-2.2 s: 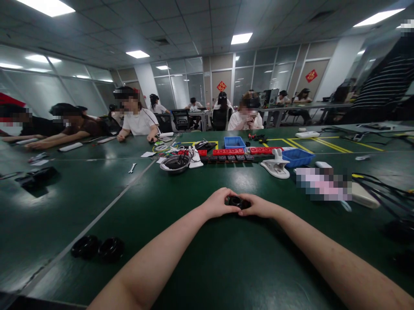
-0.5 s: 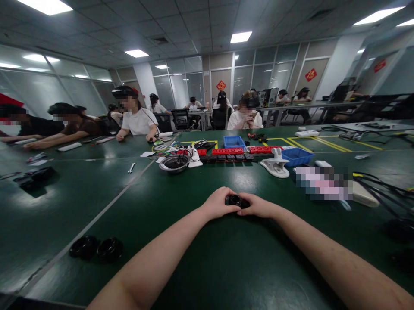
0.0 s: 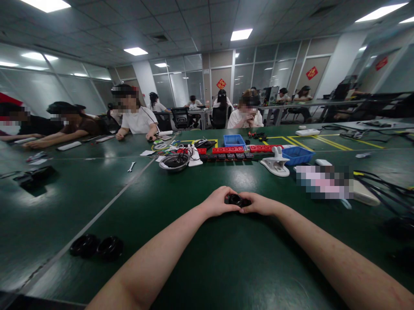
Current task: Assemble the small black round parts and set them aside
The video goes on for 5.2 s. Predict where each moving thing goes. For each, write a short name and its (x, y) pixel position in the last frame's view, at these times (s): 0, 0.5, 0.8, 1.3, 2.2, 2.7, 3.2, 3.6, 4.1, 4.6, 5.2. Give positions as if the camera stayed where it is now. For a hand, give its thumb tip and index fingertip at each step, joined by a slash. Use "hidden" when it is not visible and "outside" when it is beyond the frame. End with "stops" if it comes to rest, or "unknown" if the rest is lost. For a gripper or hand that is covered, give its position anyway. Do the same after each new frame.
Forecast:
right hand: (242, 212)/(234, 205) (240, 212)/(234, 203) (234, 206)/(239, 201) (240, 213)/(231, 200) (240, 213)/(236, 203) (233, 209)/(234, 200) (242, 213)/(232, 205) (242, 213)/(233, 205) (240, 213)/(236, 203) (232, 209)/(234, 199) (241, 211)/(232, 202)

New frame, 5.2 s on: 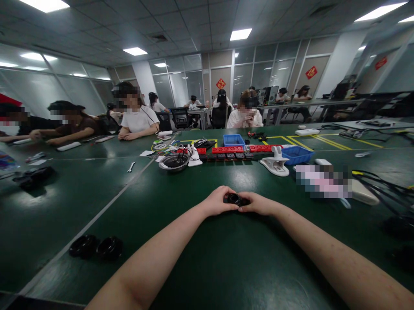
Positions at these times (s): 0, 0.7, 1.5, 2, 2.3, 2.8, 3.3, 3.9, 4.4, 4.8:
right hand: (240, 211)/(231, 202) (239, 211)/(234, 203) (234, 212)/(233, 200) (238, 211)/(232, 203) (238, 210)/(233, 204) (238, 210)/(234, 203) (232, 208)/(236, 199) (240, 211)/(231, 201) (240, 211)/(232, 201) (236, 210)/(237, 201)

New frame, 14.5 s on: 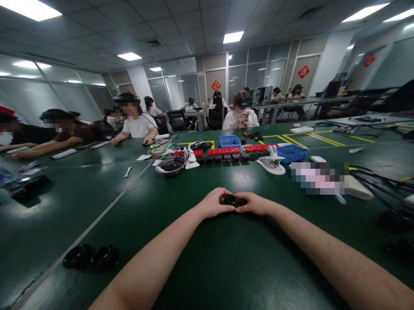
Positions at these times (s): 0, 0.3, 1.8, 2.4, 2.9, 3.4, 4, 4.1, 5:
right hand: (237, 211)/(231, 205) (236, 212)/(236, 205) (237, 212)/(234, 207) (230, 207)/(236, 204) (235, 211)/(230, 204) (236, 212)/(232, 204) (230, 210)/(236, 203) (229, 208)/(235, 202) (239, 216)/(232, 208)

